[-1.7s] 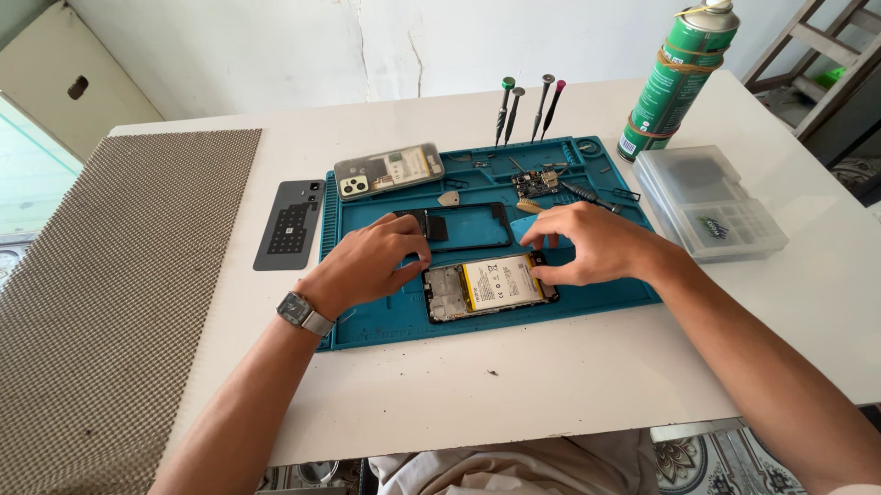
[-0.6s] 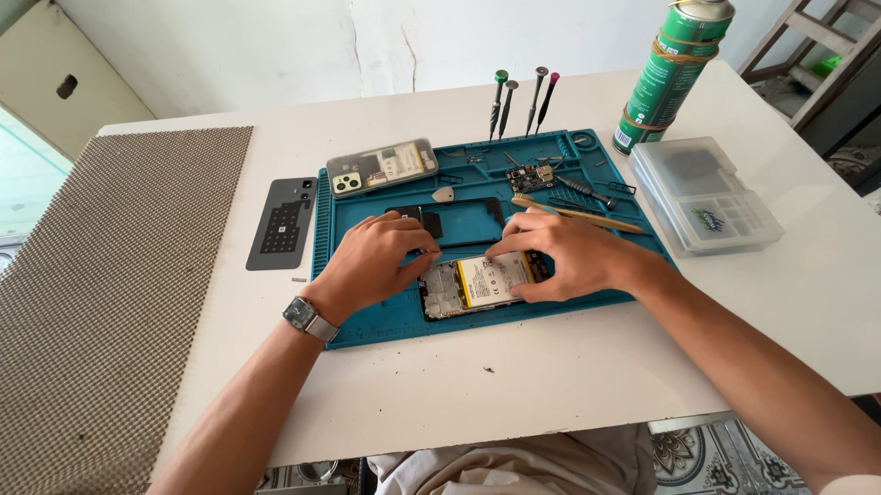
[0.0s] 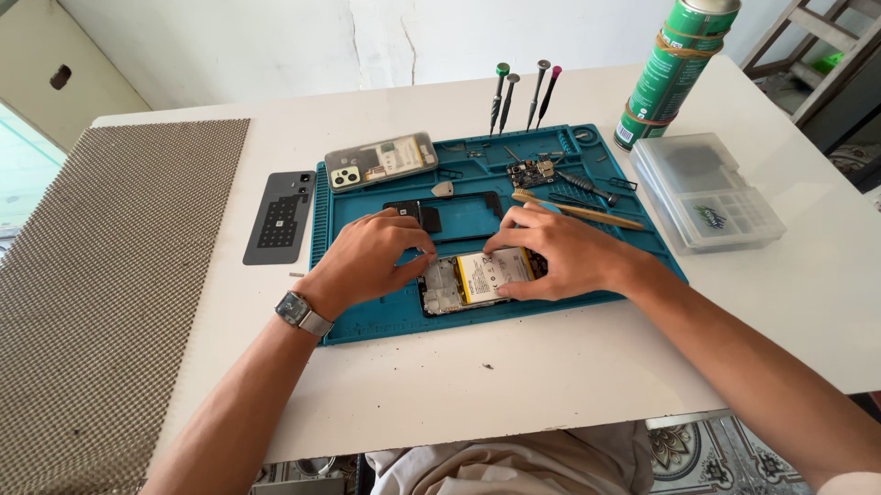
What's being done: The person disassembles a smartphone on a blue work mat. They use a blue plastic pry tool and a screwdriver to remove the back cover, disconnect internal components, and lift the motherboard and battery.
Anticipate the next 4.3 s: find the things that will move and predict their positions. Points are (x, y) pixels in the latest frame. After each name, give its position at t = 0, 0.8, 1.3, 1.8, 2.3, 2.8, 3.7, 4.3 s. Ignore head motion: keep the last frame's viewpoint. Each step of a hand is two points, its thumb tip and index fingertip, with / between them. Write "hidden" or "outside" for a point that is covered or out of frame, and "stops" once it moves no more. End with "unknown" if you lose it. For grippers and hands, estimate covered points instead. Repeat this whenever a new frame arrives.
left hand: (427, 260)/(426, 256) (423, 262)/(424, 257) (424, 263)/(422, 258) (425, 262)/(425, 257) (450, 269)/(451, 248) (437, 266)/(441, 257) (440, 271)/(442, 257) (438, 275)/(441, 259)
right hand: (502, 299)/(490, 258) (496, 305)/(486, 256) (500, 296)/(496, 255) (511, 313)/(501, 253) (506, 310)/(492, 242) (501, 258)/(500, 250) (496, 257)/(503, 256) (492, 258)/(502, 260)

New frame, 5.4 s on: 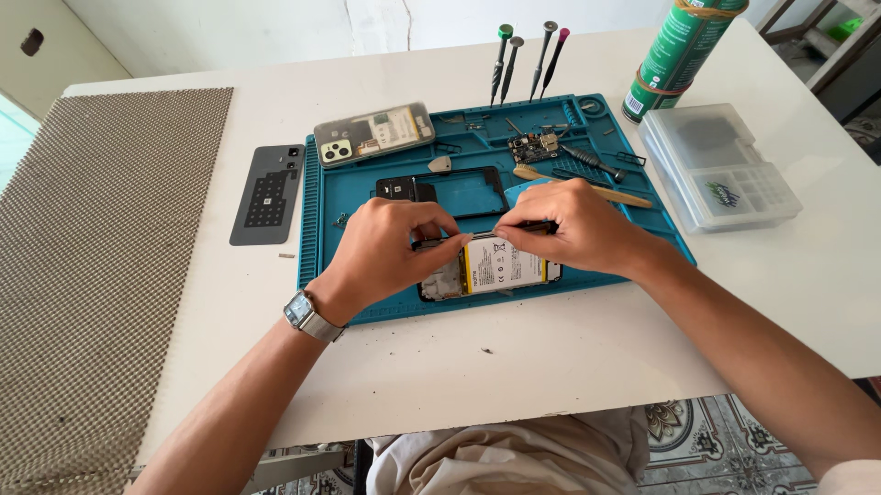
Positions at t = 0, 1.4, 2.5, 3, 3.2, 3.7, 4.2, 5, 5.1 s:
left hand: (462, 245)/(451, 237) (457, 277)/(454, 239) (427, 246)/(429, 237) (428, 234)/(435, 227) (444, 231)/(443, 221) (446, 231)/(438, 231) (448, 243)/(442, 233) (437, 234)/(443, 225) (440, 233)/(445, 221)
right hand: (502, 239)/(502, 235) (492, 245)/(501, 235) (470, 242)/(505, 235) stops

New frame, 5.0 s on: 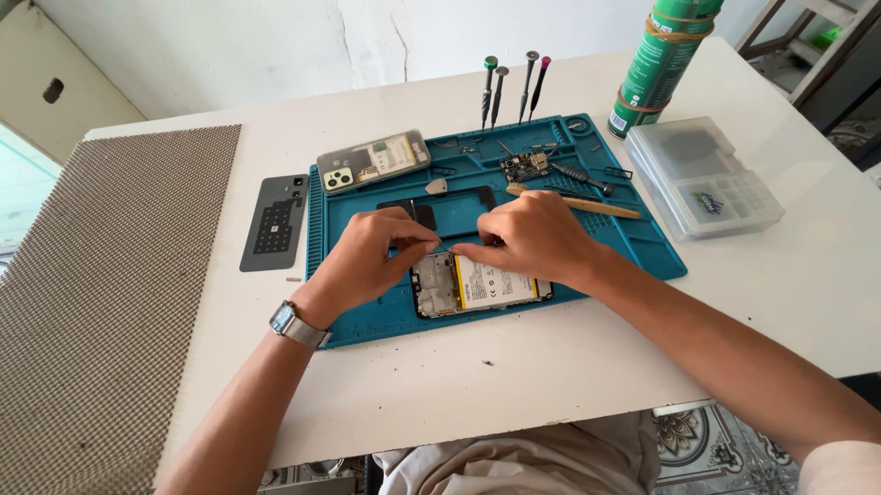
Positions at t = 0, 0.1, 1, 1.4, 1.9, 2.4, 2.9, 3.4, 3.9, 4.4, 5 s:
left hand: (431, 250)/(436, 243) (433, 250)/(438, 238) (442, 253)/(446, 254) (439, 251)/(440, 254) (440, 256)/(437, 253) (437, 255)/(436, 256) (412, 232)/(414, 235) (403, 253)/(389, 194) (406, 239)/(388, 194) (398, 229)/(385, 195) (397, 230)/(385, 196)
right hand: (458, 258)/(498, 252) (458, 258)/(498, 252) (460, 256)/(500, 251) (480, 239)/(494, 249) (497, 243)/(487, 245) (507, 315)/(489, 256) (493, 249)/(499, 222) (538, 228)/(538, 189) (521, 231)/(529, 191) stops

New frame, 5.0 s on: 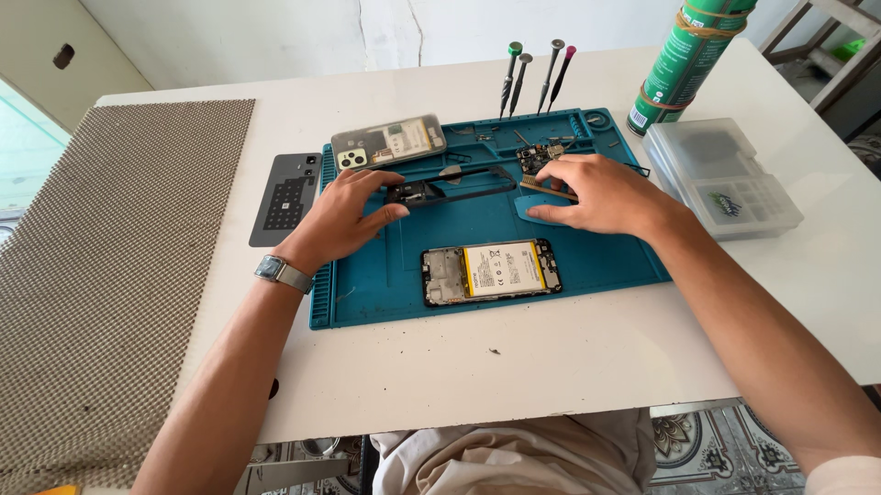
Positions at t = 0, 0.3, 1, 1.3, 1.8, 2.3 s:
black plastic phone midframe: (452, 187) (449, 200) (418, 187) (441, 197) (456, 208) (456, 208)
left hand: (410, 215)/(399, 179) (412, 245)/(403, 179) (382, 220)/(370, 176) (403, 236)/(396, 181) (362, 224)/(365, 208) (364, 234)/(368, 226)

